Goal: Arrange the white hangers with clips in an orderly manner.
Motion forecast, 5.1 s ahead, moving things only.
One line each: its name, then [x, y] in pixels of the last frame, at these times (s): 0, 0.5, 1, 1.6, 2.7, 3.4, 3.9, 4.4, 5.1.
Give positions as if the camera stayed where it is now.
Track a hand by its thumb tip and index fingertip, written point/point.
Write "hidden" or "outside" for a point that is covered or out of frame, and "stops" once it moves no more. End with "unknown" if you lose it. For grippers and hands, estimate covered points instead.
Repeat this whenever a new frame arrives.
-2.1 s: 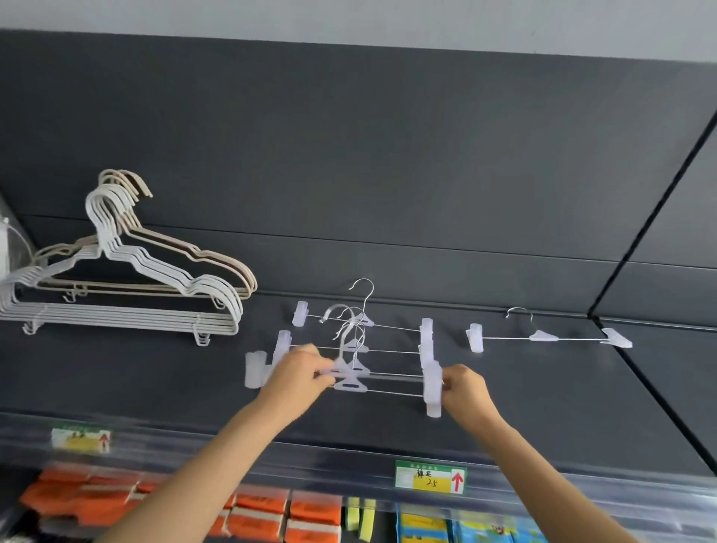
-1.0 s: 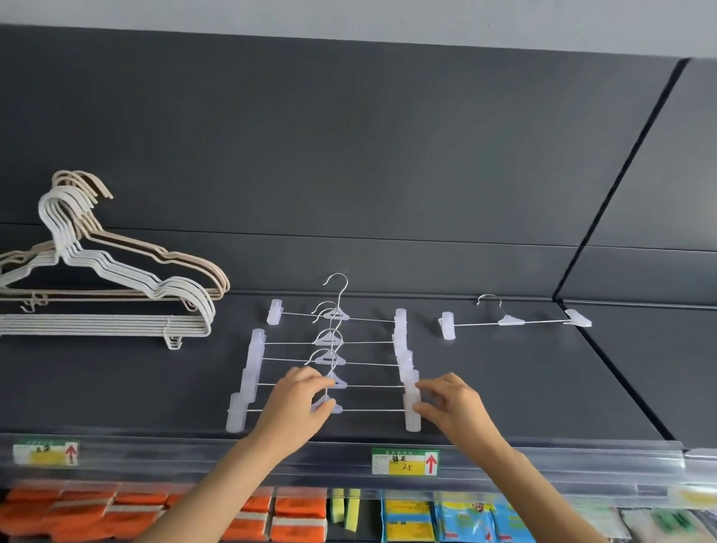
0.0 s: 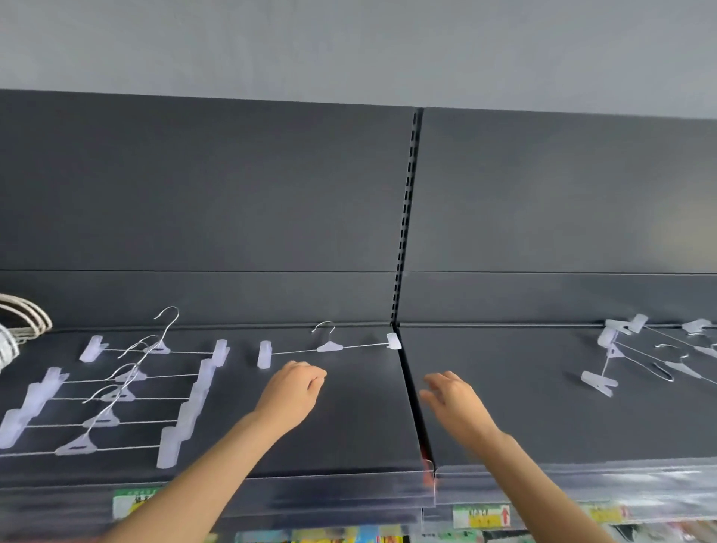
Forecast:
white clip hanger: [613, 350] [613, 350] [613, 350] [613, 350] [613, 350] [609, 348] [607, 338] [590, 340] [657, 364]
white clip hanger: [681, 368] [681, 368] [681, 368] [681, 368] [681, 368] [661, 366] [680, 348] [705, 348] [680, 375]
left hand: [307, 376]/[308, 391] [335, 346]/[336, 329] [335, 345]/[335, 340] [348, 343]/[341, 322] [634, 363]/[619, 354] [598, 348]/[604, 352] [591, 335]/[603, 349] [569, 341]/[585, 345] [656, 369]/[650, 368]
right hand: [423, 386]/[429, 386] [396, 337]/[407, 345] [387, 347]/[390, 340] [402, 345]/[406, 325] outside [677, 365]/[664, 362] [693, 343]/[680, 341] [716, 344]/[704, 339] outside

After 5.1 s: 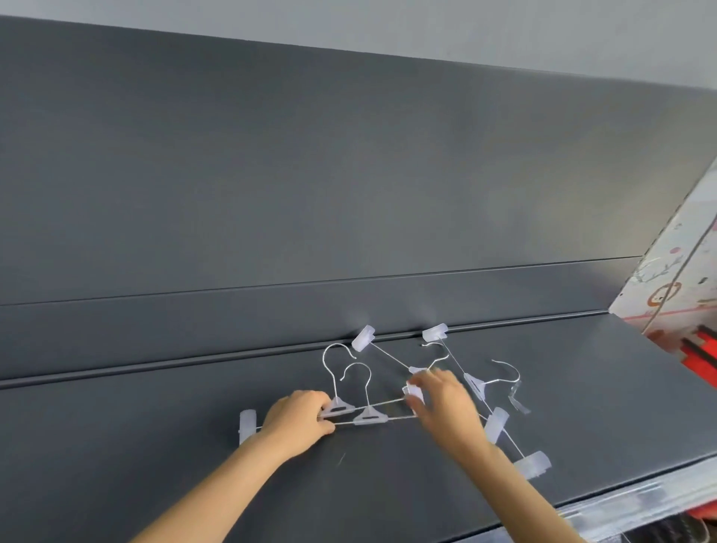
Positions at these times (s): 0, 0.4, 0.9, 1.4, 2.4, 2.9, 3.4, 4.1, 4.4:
white clip hanger: [335, 410] [281, 400] [195, 447] outside outside outside outside outside outside
white clip hanger: [370, 418] [314, 398] [241, 425] outside outside outside outside outside outside
white clip hanger: [420, 373] [419, 379] [361, 388] [152, 438] [32, 443] outside stops
white clip hanger: [475, 386] [456, 380] [386, 387] [176, 437] [29, 448] outside stops
left hand: [331, 418]/[325, 418] [271, 418]/[260, 417] [190, 468]/[177, 481] outside outside outside outside outside outside
right hand: [408, 388]/[410, 381] [448, 398]/[455, 382] [404, 401]/[387, 382] [203, 449]/[185, 431] [40, 483]/[59, 448] outside outside outside outside

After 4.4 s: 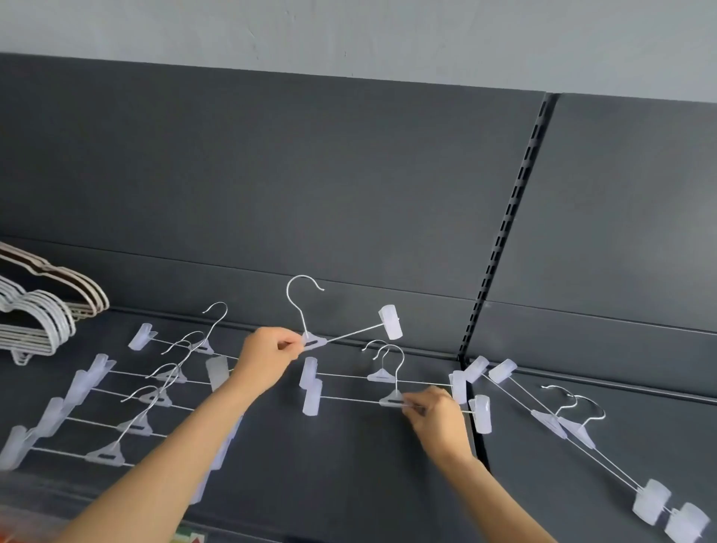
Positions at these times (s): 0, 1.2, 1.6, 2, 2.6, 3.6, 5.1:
white clip hanger: [310, 341] [404, 386] [390, 438] [384, 441] [389, 443] stops
white clip hanger: [577, 432] [577, 432] [577, 432] [577, 432] [577, 432] [578, 418] [627, 436]
left hand: [296, 344]/[291, 361] [340, 320]/[346, 341] [300, 424]/[303, 421] [293, 430]/[287, 430] [435, 394]/[440, 407] [540, 387]/[542, 398] [602, 416]/[583, 423]
right hand: [406, 407]/[399, 403] [429, 445]/[423, 420] [408, 505]/[378, 464] [396, 477]/[377, 440] [589, 460]/[577, 449] [638, 453]/[630, 441] outside/[708, 495]

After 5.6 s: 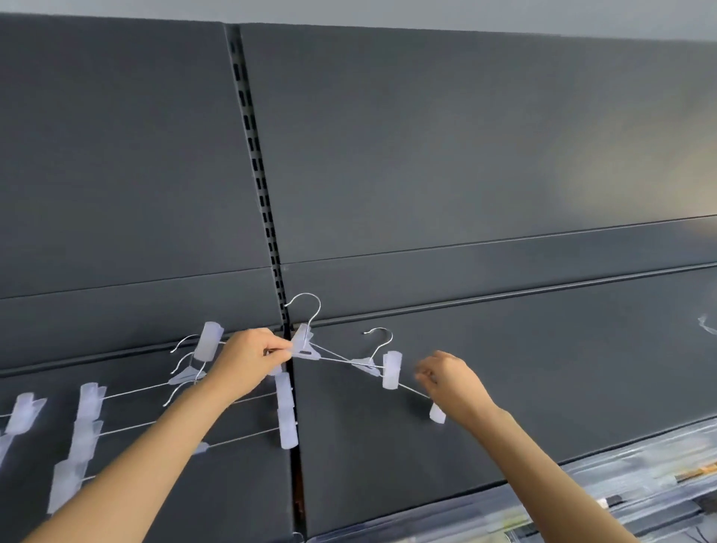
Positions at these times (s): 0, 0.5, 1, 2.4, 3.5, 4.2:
white clip hanger: [365, 366] [375, 370] [328, 394] [179, 512] [188, 498] [179, 513]
white clip hanger: [303, 349] [189, 426] [173, 469] [145, 505] [180, 477] [186, 472]
left hand: [288, 347]/[295, 347] [169, 426]/[173, 434] [158, 471]/[159, 480] [85, 540]/[102, 534] [85, 532]/outside [94, 525]/[116, 526]
right hand: [424, 371]/[423, 381] [379, 375]/[368, 368] [325, 402]/[308, 390] [262, 459]/[271, 455] [297, 446]/[284, 462] [292, 441]/[286, 435]

